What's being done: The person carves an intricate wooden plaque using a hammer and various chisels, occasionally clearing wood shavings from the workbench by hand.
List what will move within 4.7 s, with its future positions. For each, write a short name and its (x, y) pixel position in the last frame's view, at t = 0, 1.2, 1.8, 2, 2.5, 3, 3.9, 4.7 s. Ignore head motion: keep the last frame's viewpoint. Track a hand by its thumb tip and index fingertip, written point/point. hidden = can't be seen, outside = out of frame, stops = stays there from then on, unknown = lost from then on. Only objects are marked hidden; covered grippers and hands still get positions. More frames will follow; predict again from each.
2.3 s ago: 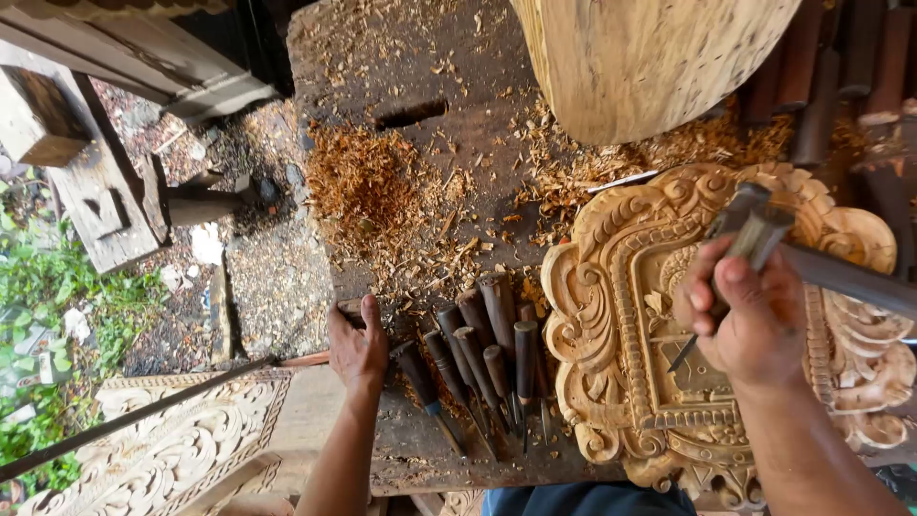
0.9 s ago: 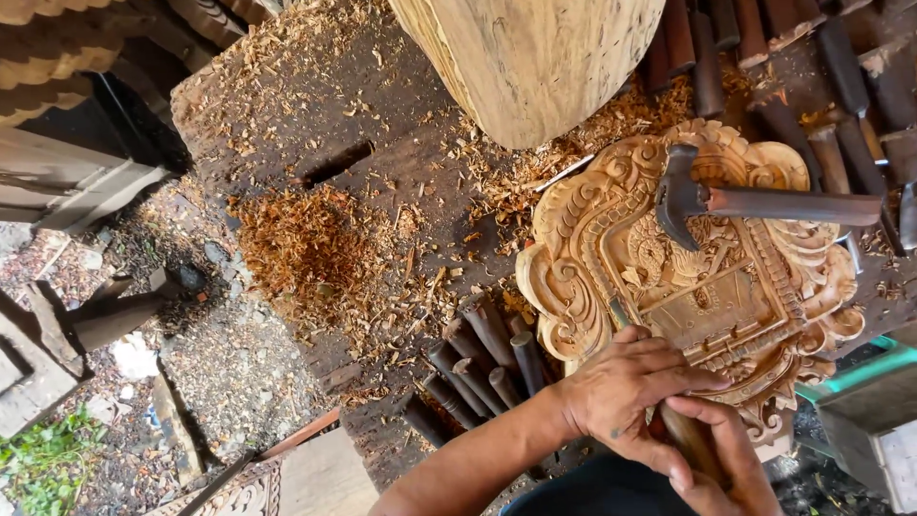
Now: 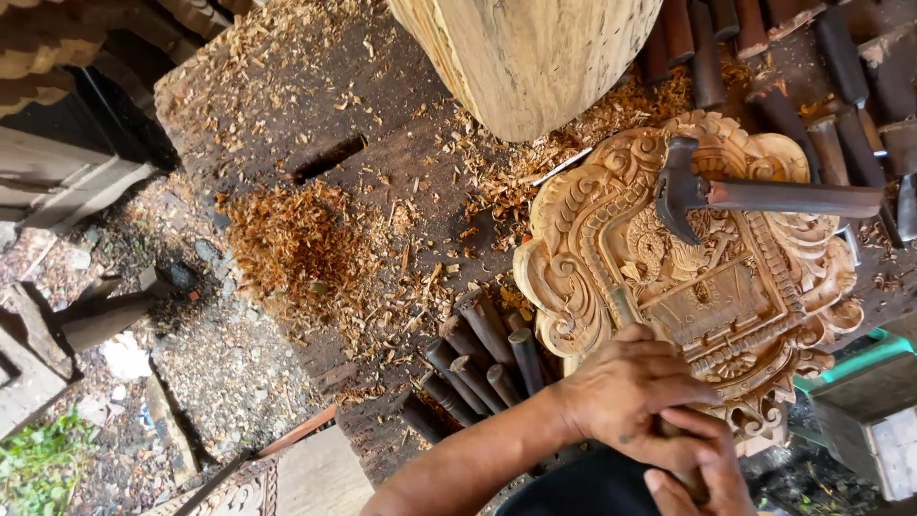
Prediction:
chisel with olive-brown wooden handle: (665, 409) (658, 408) (653, 401) (652, 401) (654, 406) (641, 410) (618, 251) (511, 240)
left hand: (695, 465)/(708, 401) (686, 445)/(679, 407) (693, 430)/(687, 386) (685, 432)/(685, 380) (685, 441)/(685, 395) (673, 449)/(665, 409) (598, 292)/(595, 261) (577, 279)/(580, 257)
right hand: (658, 469)/(673, 413) (640, 469)/(652, 404) (643, 453)/(648, 389) (643, 458)/(651, 395) (648, 466)/(654, 399) (629, 464)/(640, 406) (618, 283)/(620, 257) (486, 283)/(484, 220)

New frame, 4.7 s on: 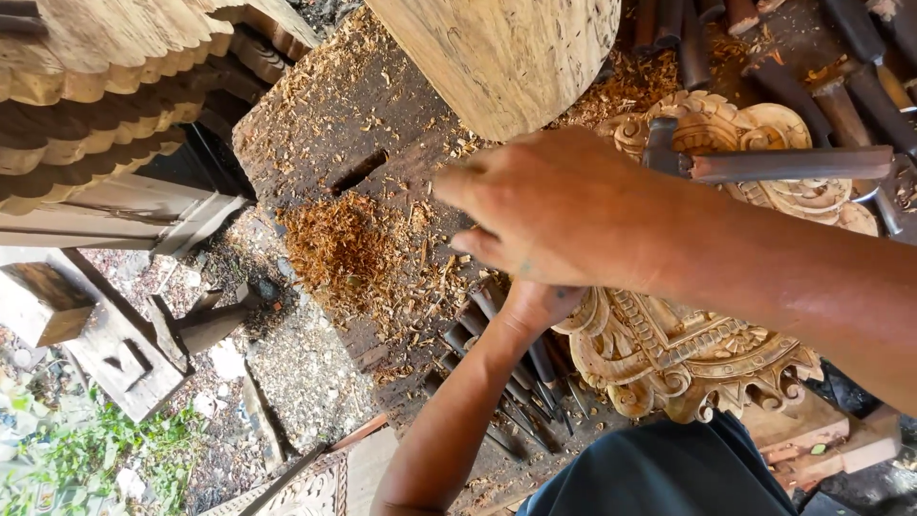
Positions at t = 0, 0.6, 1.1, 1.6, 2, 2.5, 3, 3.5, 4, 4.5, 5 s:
chisel with olive-brown wooden handle: (509, 229) hidden hidden hidden (471, 295) (583, 332) (697, 369) (677, 369) (685, 377) (682, 379) (662, 385)
left hand: (588, 271)/(589, 250) (589, 275)/(592, 257) (585, 279)/(589, 255) (585, 285)/(592, 263) (580, 284)/(585, 262) (607, 335)/(616, 317) (668, 331)/(679, 305) (698, 391)/(714, 309) (685, 403)/(716, 340) (678, 406)/(714, 349) (663, 337)/(699, 337)
right hand: (464, 252)/(465, 203) (400, 244)/(432, 237) (391, 264)/(397, 238) (386, 262)/(387, 252) (432, 295)/(415, 286) (442, 328)/(390, 298) (744, 429)/(724, 377) (707, 399)/(701, 352) (701, 420)/(697, 379) (696, 424)/(694, 373) (656, 422)/(655, 387)

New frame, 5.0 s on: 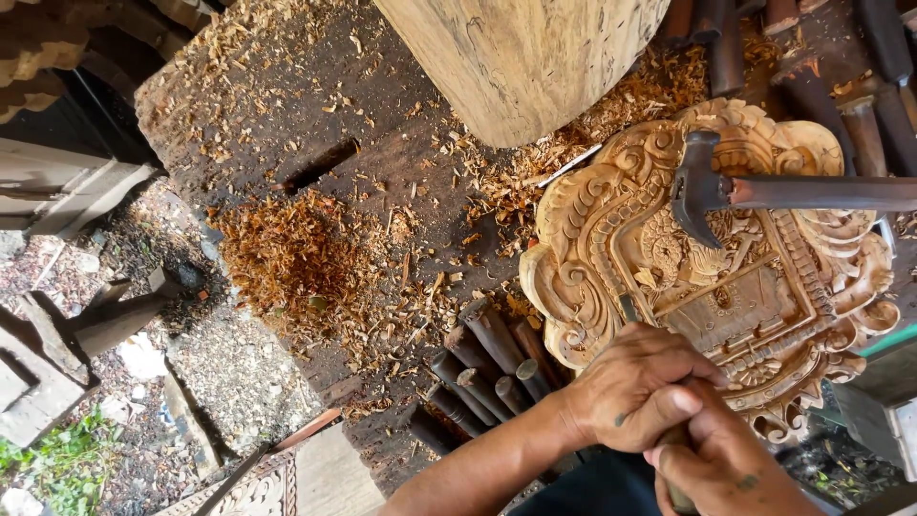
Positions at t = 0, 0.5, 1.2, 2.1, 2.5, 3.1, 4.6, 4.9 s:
chisel with olive-brown wooden handle: (669, 423) (671, 407) (665, 403) (644, 414) (652, 409) (678, 405) (655, 177) (635, 174)
left hand: (693, 396)/(713, 379) (711, 398)/(719, 379) (699, 358)/(707, 368) (696, 378)/(674, 392) (689, 409)/(693, 372) (652, 413)/(645, 356) (289, 351)/(301, 365) (291, 352)/(304, 366)
right hand: (654, 450)/(649, 409) (679, 443)/(677, 416) (663, 430)/(659, 408) (628, 429)/(631, 416) (654, 431)/(646, 410) (662, 429)/(641, 364) (709, 158)/(639, 168) (671, 155)/(611, 166)

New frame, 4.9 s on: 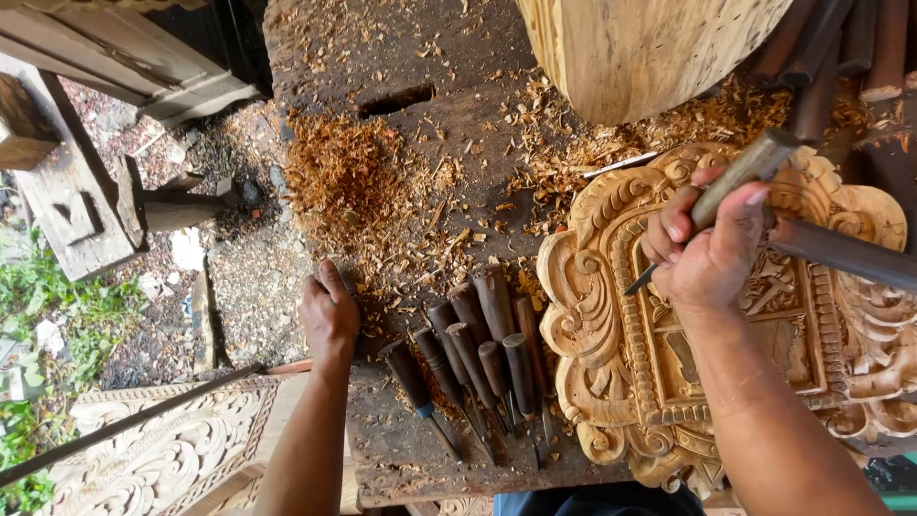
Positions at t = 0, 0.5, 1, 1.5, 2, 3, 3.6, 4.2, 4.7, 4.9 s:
chisel with olive-brown wooden handle: (716, 204) (709, 205) (694, 216) (701, 209) (719, 218) (704, 216) (683, 221) (750, 352) (704, 239) (708, 234)
right hand: (764, 193)/(694, 190) (751, 192)/(685, 184) (729, 219)/(669, 198) (749, 201)/(681, 186) (776, 217)/(701, 201) (745, 211)/(674, 208) (725, 205)/(658, 205) (723, 346)/(707, 346) (743, 223)/(682, 225) (747, 227)/(690, 235)

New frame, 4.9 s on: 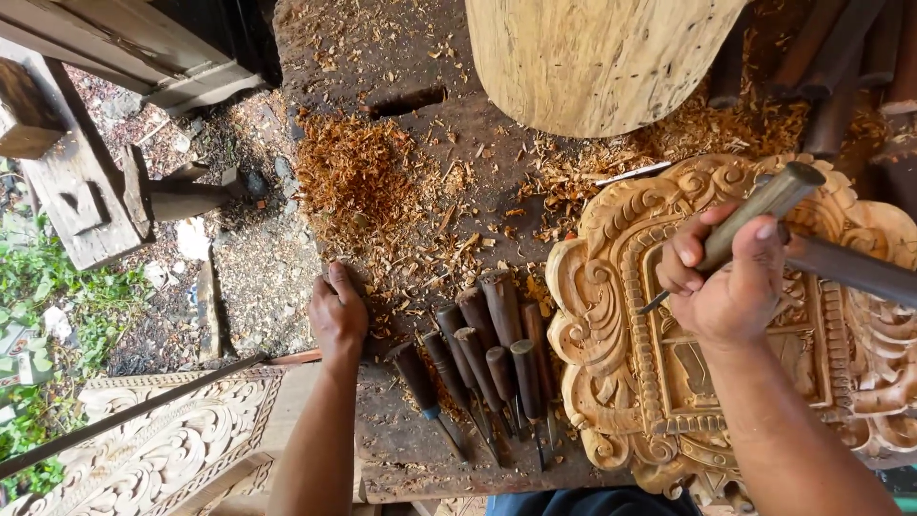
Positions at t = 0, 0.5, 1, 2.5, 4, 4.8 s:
chisel with olive-brown wooden handle: (731, 232) (723, 223) (740, 231) (702, 243) hidden outside
left hand: (331, 266)/(344, 286) (331, 266)/(344, 287) (329, 262)/(349, 283) (333, 263)/(349, 286) (513, 382)/(432, 331) (518, 389)/(499, 366)
right hand: (772, 226)/(711, 234) (755, 214)/(704, 221) (782, 224)/(718, 228) (700, 268)/(669, 260) (853, 445)/(855, 402) (872, 475)/(868, 427)

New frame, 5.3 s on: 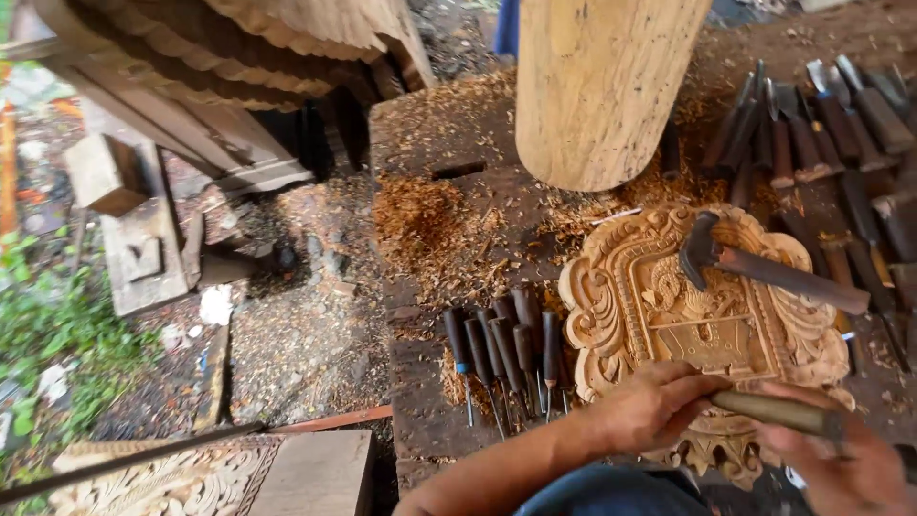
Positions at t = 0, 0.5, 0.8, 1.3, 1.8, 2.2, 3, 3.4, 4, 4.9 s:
chisel with olive-brown wooden handle: (745, 403) (708, 410) (710, 397) (735, 374) (736, 352) (737, 350) (730, 396) (733, 378) (719, 367) (622, 260)
left hand: (707, 411)/(722, 383) (690, 418)/(718, 377) (699, 407)/(714, 372) (729, 382)/(730, 356) (734, 371)/(729, 344) (732, 369)/(726, 339) (725, 408)/(720, 370) (731, 392)/(720, 356) (714, 377)/(710, 351) (629, 306)/(639, 290)
right hand: (776, 437)/(777, 404) (719, 456)/(721, 420) (724, 438)/(728, 406) (772, 417)/(770, 388) (834, 342)/(825, 327) (808, 346)/(797, 330) (759, 427)/(744, 385) (769, 405)/(749, 373) (748, 391)/(729, 359) (619, 262)/(597, 217)

